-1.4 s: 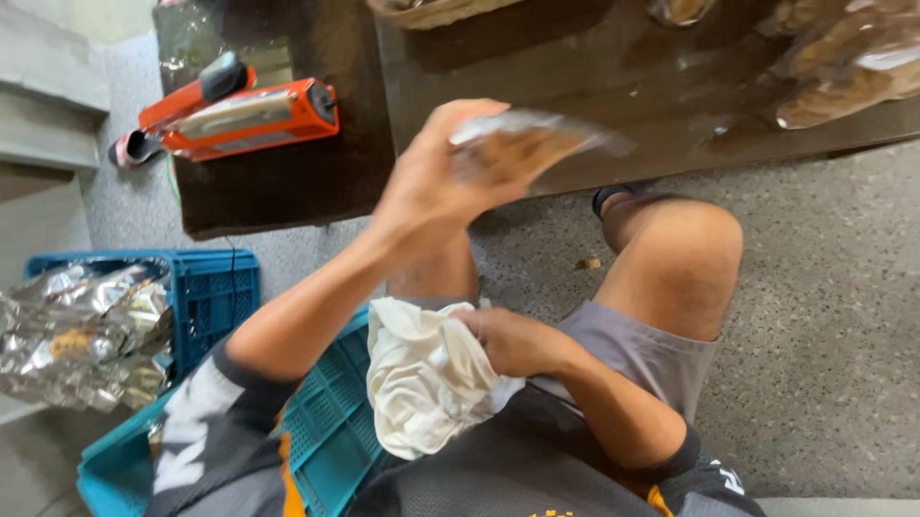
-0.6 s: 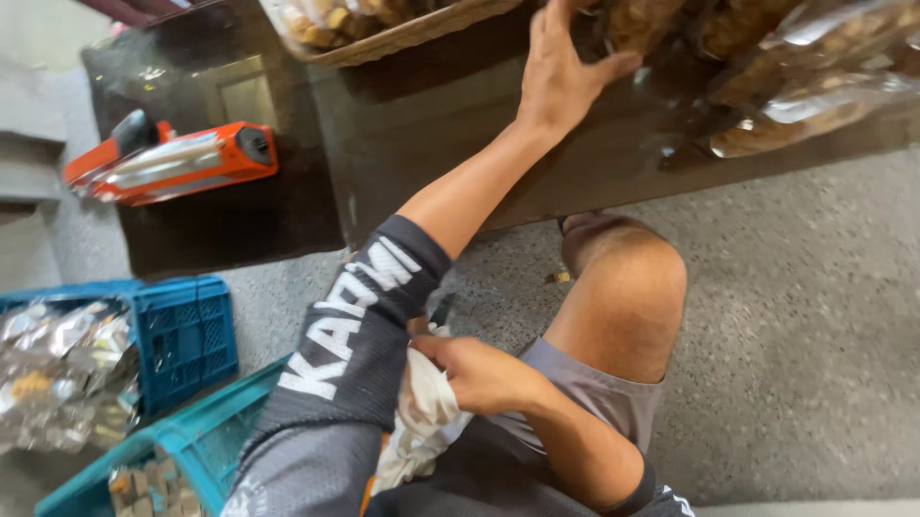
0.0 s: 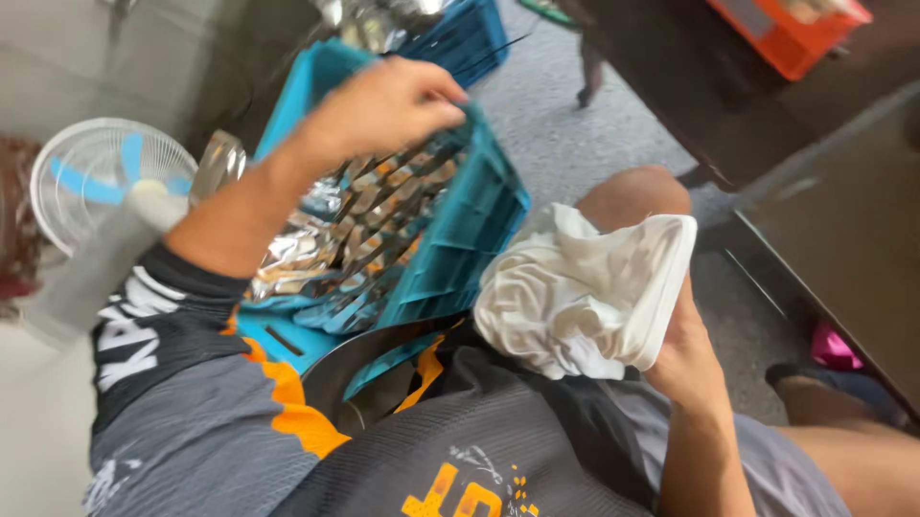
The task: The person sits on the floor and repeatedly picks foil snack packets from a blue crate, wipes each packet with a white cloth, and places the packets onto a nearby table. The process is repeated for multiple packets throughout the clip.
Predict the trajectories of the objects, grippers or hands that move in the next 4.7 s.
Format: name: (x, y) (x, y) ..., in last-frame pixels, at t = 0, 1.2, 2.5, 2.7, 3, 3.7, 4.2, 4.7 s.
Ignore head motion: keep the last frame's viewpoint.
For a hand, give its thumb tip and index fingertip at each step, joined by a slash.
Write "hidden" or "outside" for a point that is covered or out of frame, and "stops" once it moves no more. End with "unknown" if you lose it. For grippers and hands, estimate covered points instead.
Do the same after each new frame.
white cloth: (582, 294) (570, 343) (595, 312) (609, 320) (622, 346) (631, 336) (621, 328) (618, 328)
foil snack packet: (218, 169) (552, 276) (586, 286) (608, 283) (594, 308) (596, 300) (585, 298) (605, 312)
left hand: (453, 118)/(453, 104) (536, 277)/(574, 249) (588, 327)/(586, 274) (597, 321)/(597, 269) (611, 307)/(613, 266) (618, 249)/(613, 239) (625, 262)/(615, 271) (632, 299)/(613, 293)
right hand: (599, 334)/(653, 238) (582, 272)/(615, 217) (603, 311)/(611, 271) (609, 314)/(625, 283) (633, 320)/(641, 285) (643, 318)/(662, 278) (614, 332)/(648, 283) (638, 315)/(647, 296)

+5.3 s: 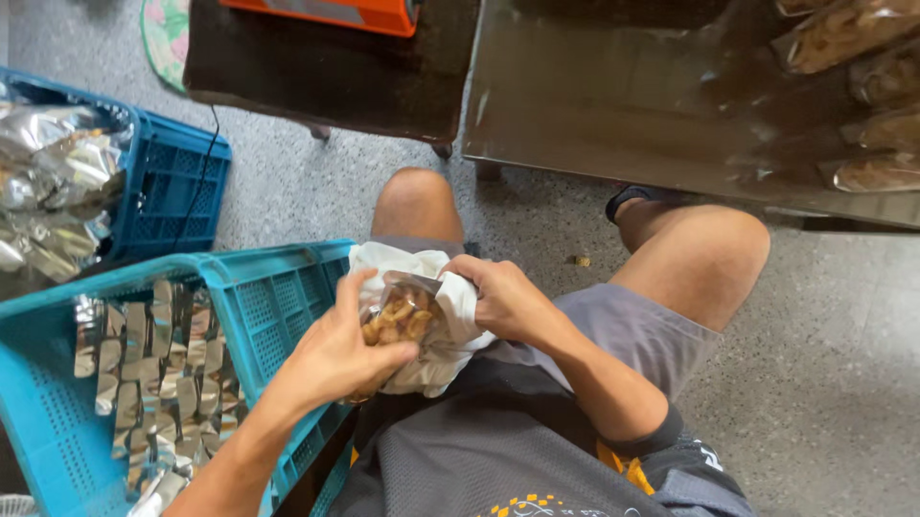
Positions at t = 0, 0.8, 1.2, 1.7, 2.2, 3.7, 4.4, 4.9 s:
white cloth: (438, 327) (501, 295) (525, 318) (455, 302) (369, 380) (316, 389) (387, 340) (358, 325)
foil snack packet: (398, 319) (802, 82) (887, 52) hidden hidden hidden hidden hidden
foil snack packet: outside outside outside outside outside outside (312, 363) (279, 369)
left hand: (409, 341)/(374, 280) (775, 114)/(781, 59) (855, 87)/(852, 19) (528, 164)/(512, 189) (326, 333)/(348, 328) outside (262, 410)/(259, 421) (246, 391)/(247, 407)
right hand: (447, 306)/(441, 277) (527, 290)/(502, 247) (519, 323)/(499, 290) (485, 303)/(478, 245) (351, 356)/(321, 321) (334, 445)/(274, 391) (346, 371)/(305, 334) (343, 358)/(316, 336)

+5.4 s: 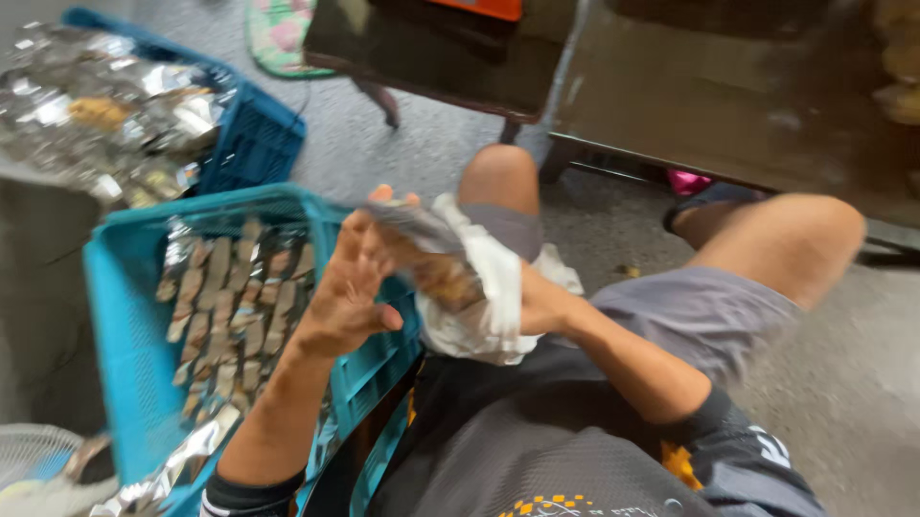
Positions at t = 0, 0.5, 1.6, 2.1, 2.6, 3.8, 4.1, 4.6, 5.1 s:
white cloth: (489, 294) (509, 279) (511, 285) (515, 284) (506, 272) (561, 281) (600, 289) (554, 272) (441, 346)
foil snack packet: (427, 256) (482, 251) (491, 241) (499, 249) (469, 253) (882, 105) outside (899, 105) hidden
left hand: (384, 313)/(378, 213) (491, 285)/(469, 230) (492, 226)/(480, 235) (511, 246)/(501, 244) (512, 240)/(508, 239) (808, 159)/(820, 93) (913, 138)/(907, 64) (612, 163)/(608, 164) (404, 307)/(418, 296)
right hand: (460, 327)/(443, 245) (504, 271)/(511, 226) (541, 289)/(520, 268) (532, 277)/(524, 262) (533, 259)/(524, 256) (606, 270)/(589, 253) (613, 267)/(593, 258) (598, 258)/(585, 213) (482, 304)/(457, 285)

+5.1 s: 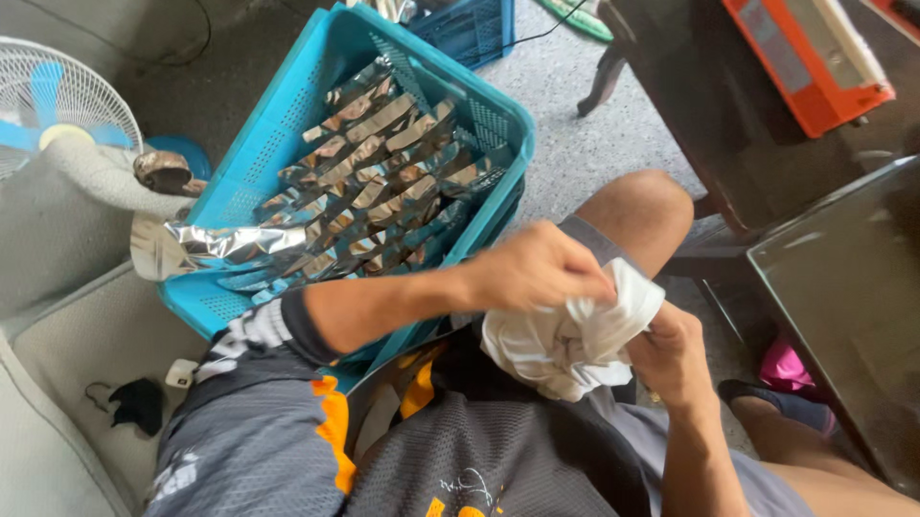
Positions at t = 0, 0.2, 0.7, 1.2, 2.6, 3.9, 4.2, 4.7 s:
white cloth: (568, 333) (566, 306) (557, 299) (596, 299) (640, 337) (609, 335) (635, 337) (693, 344)
foil snack packet: (216, 244) (216, 244) (232, 240) (474, 150) (604, 268) (655, 235) (646, 233) (646, 249)
left hand: (597, 285)/(607, 284) (401, 177)/(392, 179) (178, 250)/(172, 246) (421, 200)/(423, 150) (621, 286)/(646, 278) (684, 265)/(709, 216) (673, 201)/(683, 203) (661, 290)/(676, 235)
right hand: (617, 329)/(614, 296) (590, 340)/(593, 293) (547, 337)/(552, 280) (564, 328)/(578, 273) (635, 304)/(674, 271) (616, 341)/(635, 304) (625, 319)/(667, 276) (712, 346)/(745, 320)

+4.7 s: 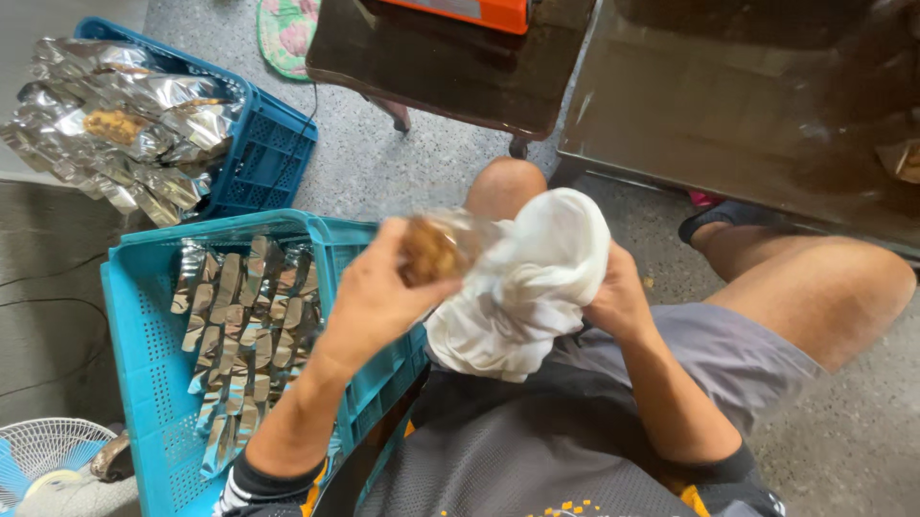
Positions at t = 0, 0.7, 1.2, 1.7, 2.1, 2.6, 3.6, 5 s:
white cloth: (525, 287) (515, 296) (502, 309) (508, 315) (515, 314) (567, 280) (671, 269) (629, 253)
foil snack packet: (438, 248) (486, 263) (485, 278) (457, 300) (479, 295) (552, 199) outside outside
left hand: (456, 281)/(432, 232) (512, 257)/(477, 260) (501, 257)/(485, 268) (529, 269)/(517, 264) (526, 275)/(510, 261) (538, 231)/(540, 165) (875, 50)/(831, 19) outside
right hand: (536, 278)/(541, 237) (533, 291)/(521, 280) (521, 316)/(509, 291) (529, 278)/(517, 263) (534, 284)/(516, 268) (662, 246)/(650, 227) (748, 236)/(721, 233) (710, 187)/(690, 179)

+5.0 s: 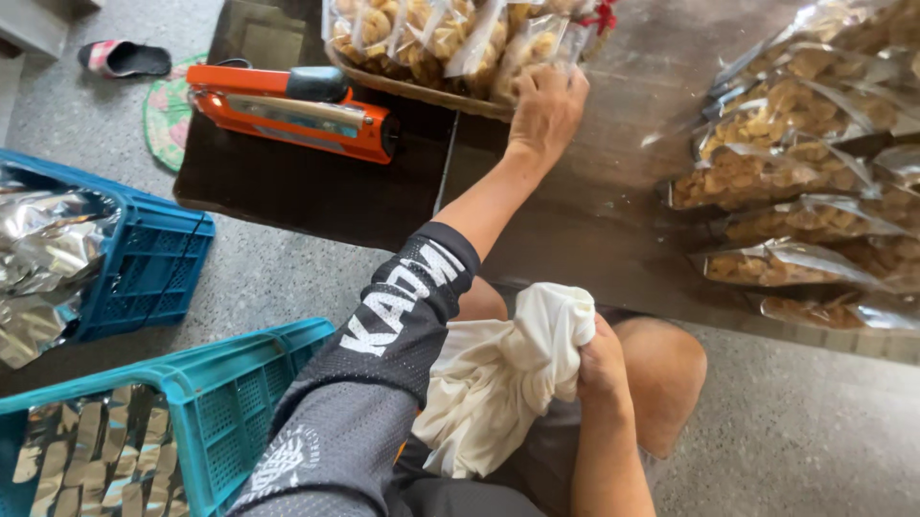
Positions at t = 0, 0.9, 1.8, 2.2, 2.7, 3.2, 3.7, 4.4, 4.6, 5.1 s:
white cloth: (503, 373) (490, 336) (248, 500) outside (291, 484) (351, 452) (341, 412) (402, 395) (406, 390) (413, 376)
foil snack packet: hidden hidden outside (113, 450) (42, 507) (270, 500) (294, 496) (319, 445) (315, 456) (350, 451)
wicker basket of snack packets: (453, 50) (331, 42) (366, 92) (366, 92) (366, 92) (366, 92) (366, 92) hidden hidden hidden
left hand: (570, 96)/(578, 57) (428, 72)/(436, 19) (173, 508)/(185, 493) (156, 468)/(151, 468) outside outside/(291, 511) (304, 506)/(312, 462) (322, 418)/(327, 375) (354, 424)/(325, 384) (364, 419)/(330, 390)
right hand: (571, 305)/(556, 293) (587, 274)/(558, 275) outside/(233, 421) outside/(228, 476) outside/(281, 454) (323, 482)/(312, 441) (331, 462)/(328, 446) (388, 429)/(376, 405) (407, 407)/(406, 374) (436, 395)/(422, 394)

